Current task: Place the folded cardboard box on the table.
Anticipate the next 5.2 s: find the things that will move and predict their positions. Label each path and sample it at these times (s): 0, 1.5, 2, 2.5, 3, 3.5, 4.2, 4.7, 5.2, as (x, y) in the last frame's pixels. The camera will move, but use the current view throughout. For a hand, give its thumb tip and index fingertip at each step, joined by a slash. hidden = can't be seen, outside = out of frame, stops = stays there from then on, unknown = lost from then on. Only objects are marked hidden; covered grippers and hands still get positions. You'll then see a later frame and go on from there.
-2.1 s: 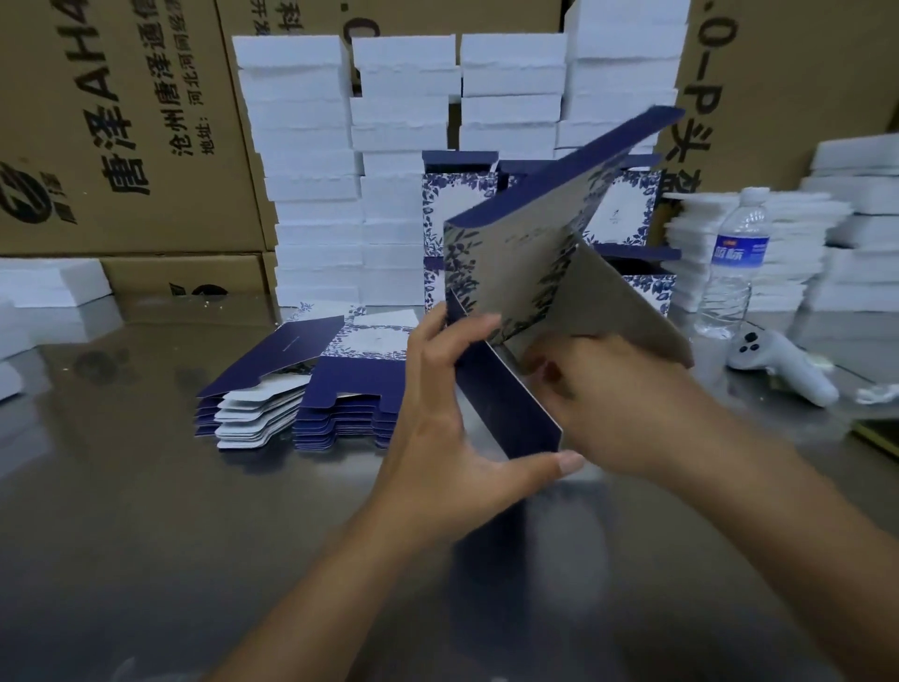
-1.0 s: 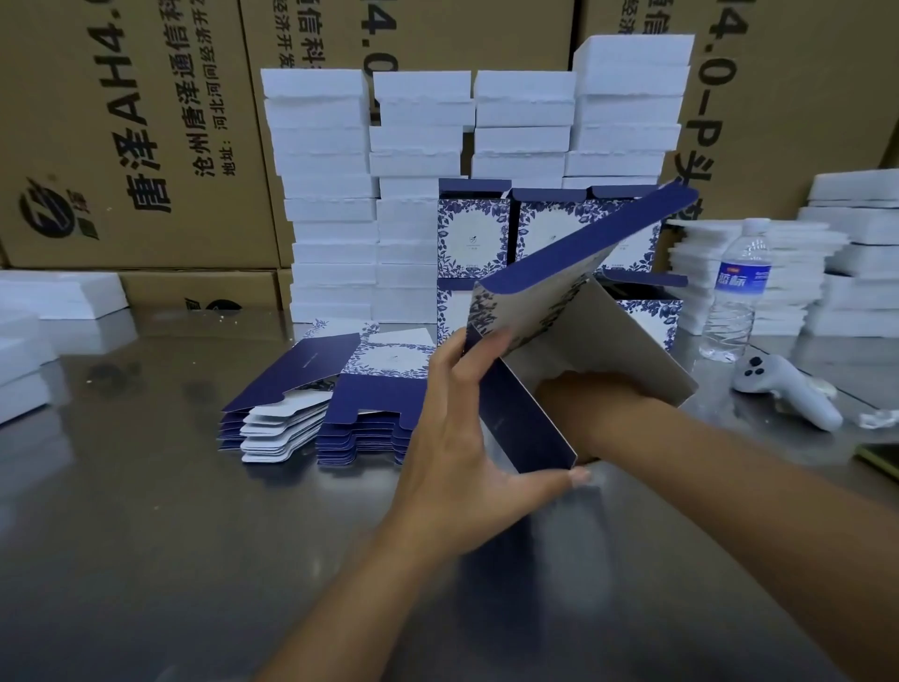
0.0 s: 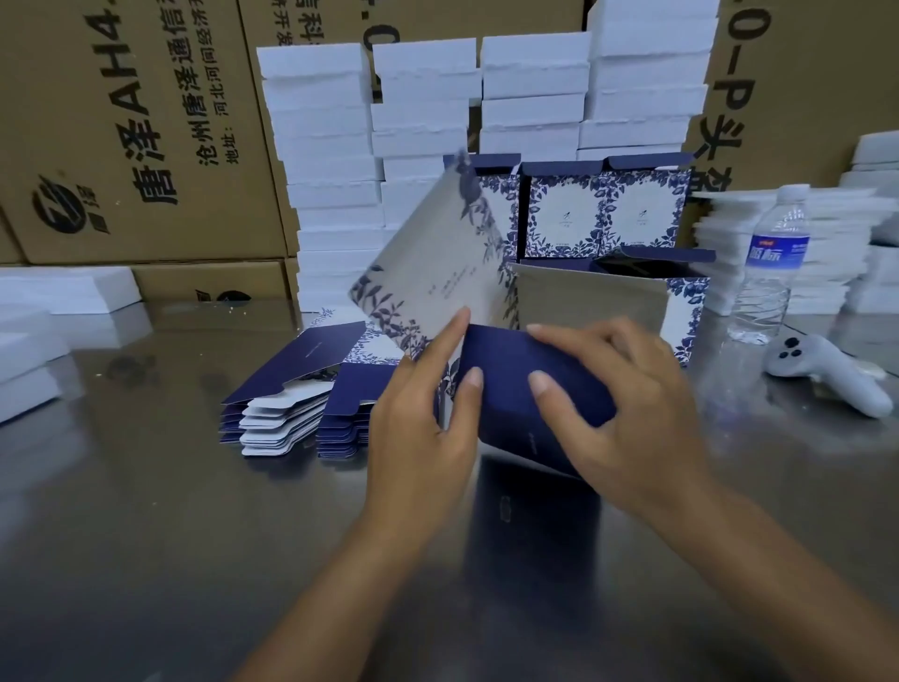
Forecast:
blue and white floral cardboard box: (534, 377) (542, 414) (539, 436) (520, 473) (513, 473) (525, 479) (533, 479) (552, 484) (561, 494)
left hand: (474, 371)/(468, 302) (473, 372)/(466, 400) (451, 359)/(446, 392) (436, 338)/(448, 342) (424, 365)/(446, 334) (439, 376)/(466, 339) (450, 381)/(475, 348) (466, 371)/(443, 337) (462, 356)/(491, 373)
right hand: (535, 368)/(531, 332) (595, 369)/(603, 402) (622, 361)/(621, 390) (681, 327)/(682, 358) (573, 406)/(613, 447) (568, 392)/(590, 431) (573, 373)/(600, 377) (577, 365)/(590, 360) (585, 313)/(575, 366)

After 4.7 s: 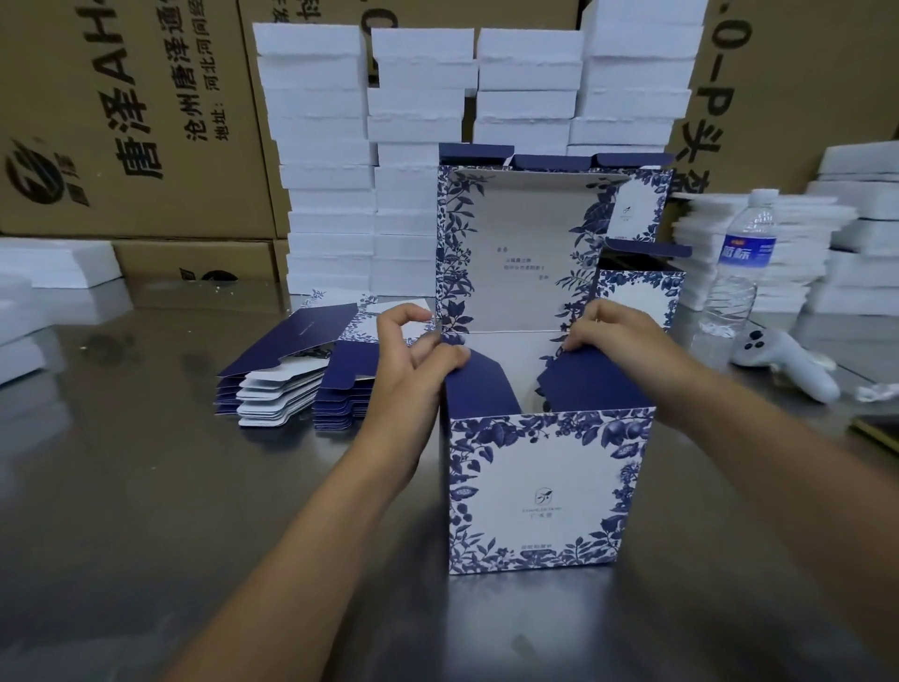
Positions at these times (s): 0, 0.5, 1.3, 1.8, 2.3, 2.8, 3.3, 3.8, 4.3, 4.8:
blue and white floral cardboard box: (539, 450) (548, 457) (545, 455) (539, 455) (541, 455) (539, 457) (546, 458) (547, 405) stops
left hand: (464, 346)/(444, 312) (461, 331)/(489, 346) (510, 338)/(509, 344) (473, 324)/(466, 342) (461, 320)/(463, 359) (458, 320)/(453, 350) (588, 443)/(567, 411) (549, 374)/(554, 365) (540, 363)/(545, 351) (512, 361)/(529, 350)
right hand: (565, 344)/(577, 339) (574, 296)/(563, 343) (506, 327)/(516, 342) (517, 318)/(527, 345) (550, 319)/(562, 348) (576, 325)/(572, 356) (565, 319)/(589, 352) (558, 372)/(559, 367) (560, 367)/(562, 351) (588, 361)/(589, 349)

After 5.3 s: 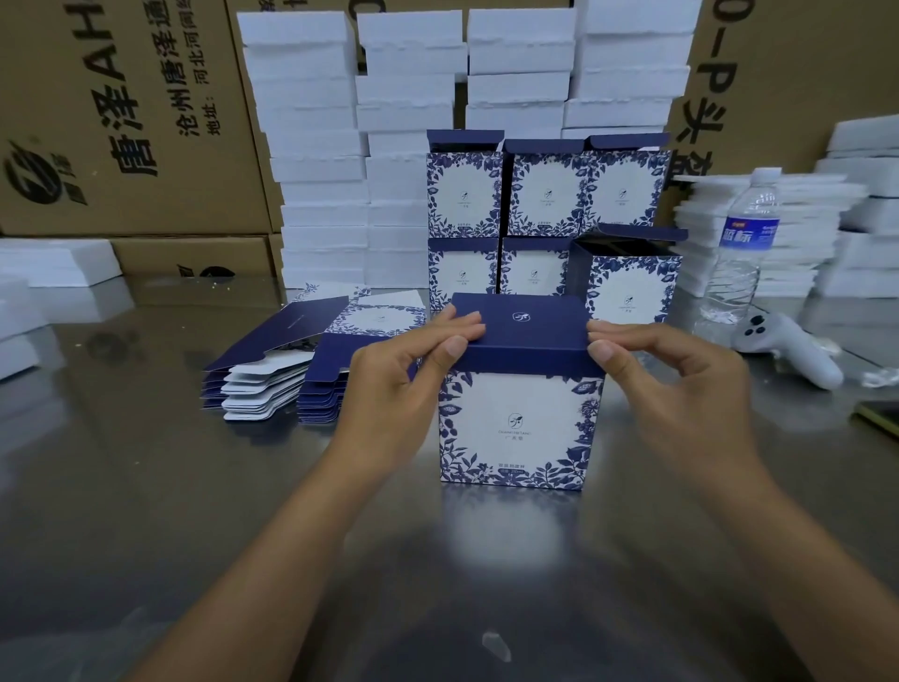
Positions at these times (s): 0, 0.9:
blue and white floral cardboard box: (517, 389) (531, 300)
left hand: (463, 338)/(485, 313) (463, 385)/(464, 363)
right hand: (597, 343)/(593, 339) (546, 305)/(548, 251)

